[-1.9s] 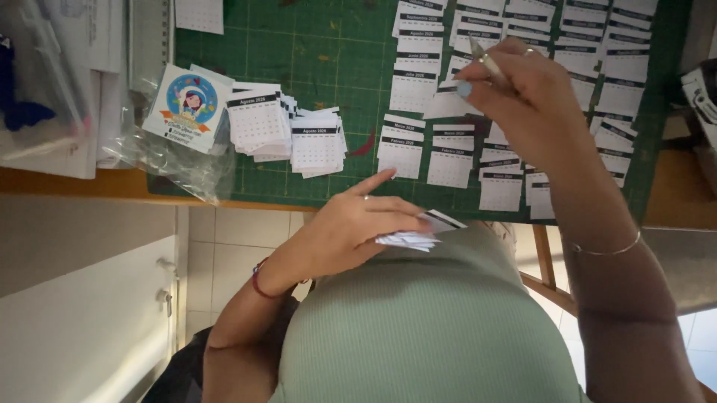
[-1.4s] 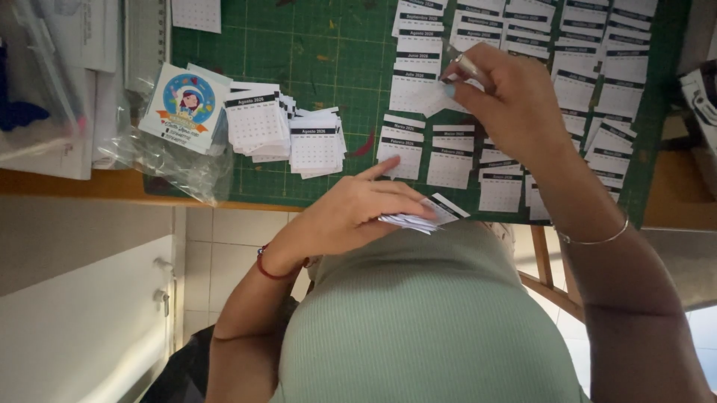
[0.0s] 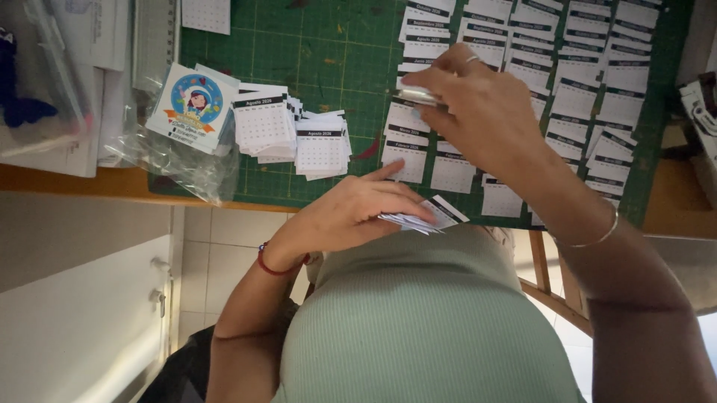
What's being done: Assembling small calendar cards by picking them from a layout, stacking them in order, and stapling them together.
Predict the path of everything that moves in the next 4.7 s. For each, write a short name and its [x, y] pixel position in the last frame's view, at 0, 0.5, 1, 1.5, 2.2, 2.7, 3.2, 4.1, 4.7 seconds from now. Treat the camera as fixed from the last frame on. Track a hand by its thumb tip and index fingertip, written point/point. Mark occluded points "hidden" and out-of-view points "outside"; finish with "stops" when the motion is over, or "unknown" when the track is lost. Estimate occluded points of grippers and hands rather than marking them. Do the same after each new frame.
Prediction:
fanned bunch of calendar cards: [417, 221] [413, 209] [441, 228] [456, 230] [468, 254] [473, 232] [472, 230] [471, 233] [480, 219]
silver craft knife: [418, 96] [500, 160] [512, 215] [533, 208] [586, 122] [535, 75] [497, 93] [455, 103] [581, 184]
small white calendar card: [446, 212] [444, 200] [467, 215] [483, 212] [532, 135] [491, 101] [472, 118] [461, 123] [464, 120]
small white calendar card: hidden hidden hidden hidden [500, 239] [499, 223] [499, 221] [498, 224] [519, 203]
left hand: [401, 223]/[435, 219] [407, 213]/[434, 208] [435, 232]/[462, 226] [451, 234]/[477, 225] [447, 248]/[488, 251] [455, 234]/[491, 233] [456, 231]/[491, 232] [454, 230]/[488, 234] [472, 221]/[506, 217]
right hand: [420, 105]/[410, 81] [480, 167]/[460, 167] [482, 216]/[490, 217] [509, 209]/[505, 207] [558, 128]/[554, 122] [518, 89]/[517, 86] [501, 103]/[502, 118] [468, 105]/[461, 96] [555, 188]/[536, 180]

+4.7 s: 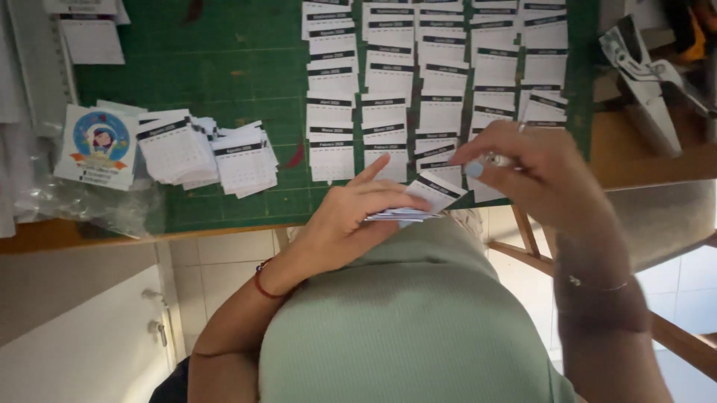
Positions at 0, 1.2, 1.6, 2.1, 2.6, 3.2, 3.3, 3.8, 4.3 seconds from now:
fanned bunch of calendar cards: [403, 213] [456, 230] [454, 230] [453, 230] [452, 230] [421, 165] [419, 162] [442, 195] [435, 186]
silver craft knife: [500, 159] [502, 65] [481, 68] [472, 81] [454, 92] [516, 167] [509, 170] [532, 210] [560, 189]
small white calendar card: [437, 190] [466, 103] [455, 103] [451, 119] [441, 120] stops
left hand: [399, 215]/[426, 207] [433, 229]/[481, 220] [430, 225]/[477, 221] [434, 228]/[474, 223] [433, 227]/[472, 224] [436, 174]/[443, 160] [433, 172]/[437, 157] [449, 207]/[461, 181] [445, 198]/[455, 176]
right hand: [477, 167]/[456, 163] [491, 85]/[488, 84] [479, 89]/[478, 88] [466, 96]/[489, 112] [459, 101]/[443, 85] [491, 167]/[475, 158] [477, 170]/[468, 157] [488, 200]/[485, 203] [515, 177]/[499, 185]

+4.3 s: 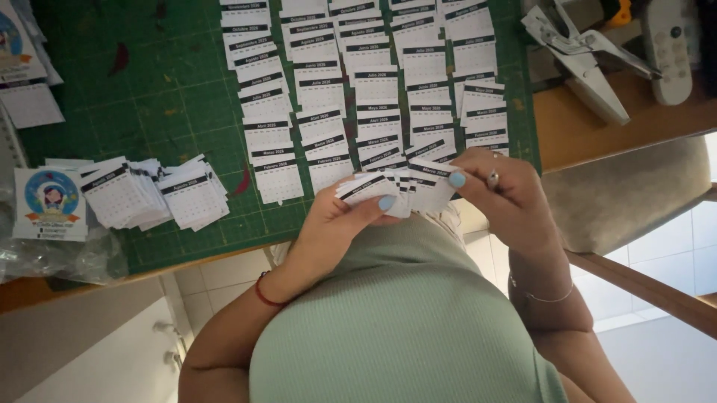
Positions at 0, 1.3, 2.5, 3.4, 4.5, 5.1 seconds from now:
fanned bunch of calendar cards: [378, 191] [391, 211] [185, 250] [90, 268] [200, 280] [132, 253]
silver craft knife: [492, 179] [508, 211] [296, 162] [191, 195] [196, 187] [186, 182]
small white calendar card: [432, 184] [442, 208] [259, 187] [192, 199] [177, 204] hidden
left hand: [388, 202]/[397, 178] [387, 221]/[400, 201] [200, 253]/[199, 245] [101, 268]/[79, 260] [192, 286]/[204, 271] [151, 255]/[138, 231]
right hand: [447, 172]/[435, 183] [465, 200]/[441, 206] [288, 177]/[274, 165] [212, 194]/[187, 168] [223, 186]/[183, 169] [186, 204]/[194, 217]

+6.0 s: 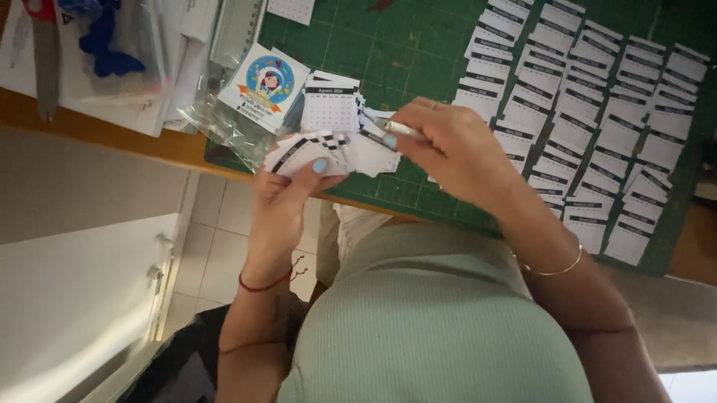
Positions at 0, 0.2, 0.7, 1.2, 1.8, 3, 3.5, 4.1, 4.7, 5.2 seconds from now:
fanned bunch of calendar cards: [307, 156] [304, 154] [318, 158] [314, 158] [312, 158] [311, 154] [254, 147] [255, 148] [254, 148] [284, 149]
silver craft knife: [394, 127] [392, 118] [394, 131] [405, 117] [418, 114] [399, 131] [391, 129] [375, 129] [378, 126] [383, 137]
small white calendar card: hidden hidden hidden hidden hidden hidden [306, 137] [292, 139] [292, 139] [345, 147]
left hand: [321, 160]/[318, 140] [322, 159]/[322, 147] [335, 170]/[328, 139] [335, 166]/[325, 145] [334, 166]/[324, 144] [326, 164]/[319, 137] [261, 163]/[232, 142] [264, 156]/[233, 135] [262, 156]/[228, 132] [306, 153]/[276, 159]
right hand: [395, 137]/[393, 139] [403, 124]/[403, 124] [382, 139]/[366, 130] [397, 142]/[397, 141] [400, 141]/[402, 144] [386, 143]/[393, 149] [396, 143]/[399, 108] [409, 131]/[409, 121] [403, 138]/[411, 118] [388, 147]/[383, 137]

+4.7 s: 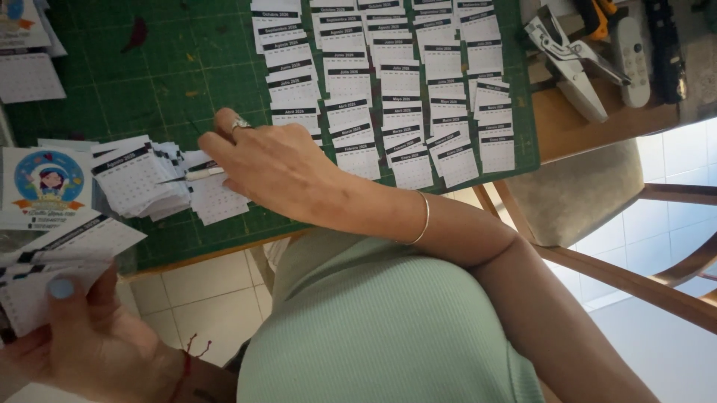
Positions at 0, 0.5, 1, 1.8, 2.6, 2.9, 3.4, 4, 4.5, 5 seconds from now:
fanned bunch of calendar cards: [54, 274] [101, 252] [124, 249] [107, 262] [116, 257] [135, 252] [164, 237] [108, 262] [124, 255] [141, 268]
silver craft knife: [198, 175] [184, 197] [194, 184] [223, 160] [195, 177] [190, 210] [212, 189] [223, 168] [218, 172] [202, 271]
small white calendar card: [105, 236] [165, 218] [183, 212] [216, 192] [211, 201] hidden hidden hidden hidden hidden
small white calendar card: hidden hidden hidden hidden hidden hidden [210, 213] [217, 194] stops
left hand: [76, 275]/outside [129, 243]/[101, 265] [154, 238]/[124, 218] [134, 257]/[99, 249] [144, 250]/[109, 226] [162, 245]/[138, 226] [183, 236]/[163, 225] [126, 256]/[101, 249] [143, 252]/[123, 244] [177, 264]/[162, 265]
right hand: [238, 169]/[226, 152] [196, 203]/[185, 196] [202, 192]/[193, 188] [229, 171]/[241, 164] [212, 174]/[201, 160] [206, 212]/[181, 204] [211, 210]/[201, 200] [230, 172]/[241, 171] [228, 179]/[232, 149] [204, 247]/[191, 248]

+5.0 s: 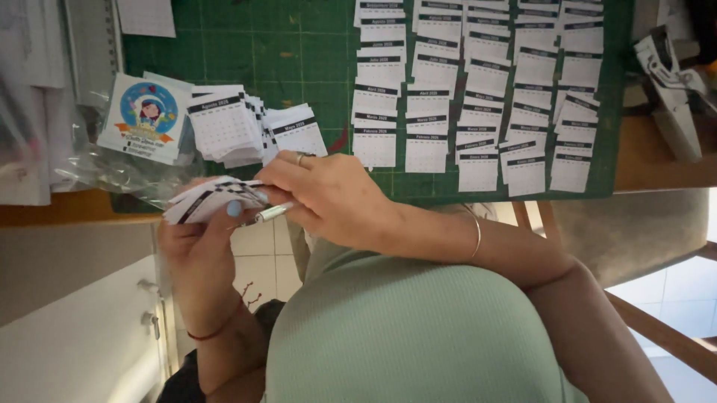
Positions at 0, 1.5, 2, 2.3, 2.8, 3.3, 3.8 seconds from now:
fanned bunch of calendar cards: [213, 199] [228, 209] [241, 203] [246, 191] [223, 184] [208, 186] [228, 213]
silver craft knife: [271, 213] [442, 144] [524, 130] [541, 130] [547, 125] [532, 118] [372, 138]
left hand: [243, 204]/[231, 201] [241, 212]/[237, 200] [257, 207]/[246, 188] [263, 196]/[255, 180] [245, 182]/[196, 139] [230, 185]/[184, 150] [243, 211]/[248, 203]
right hand: [277, 191]/[266, 189] [466, 149]/[457, 142] [553, 137]/[548, 128] [574, 137]/[564, 131] [577, 130]/[572, 124] [562, 121]/[554, 119] [371, 139]/[359, 120]

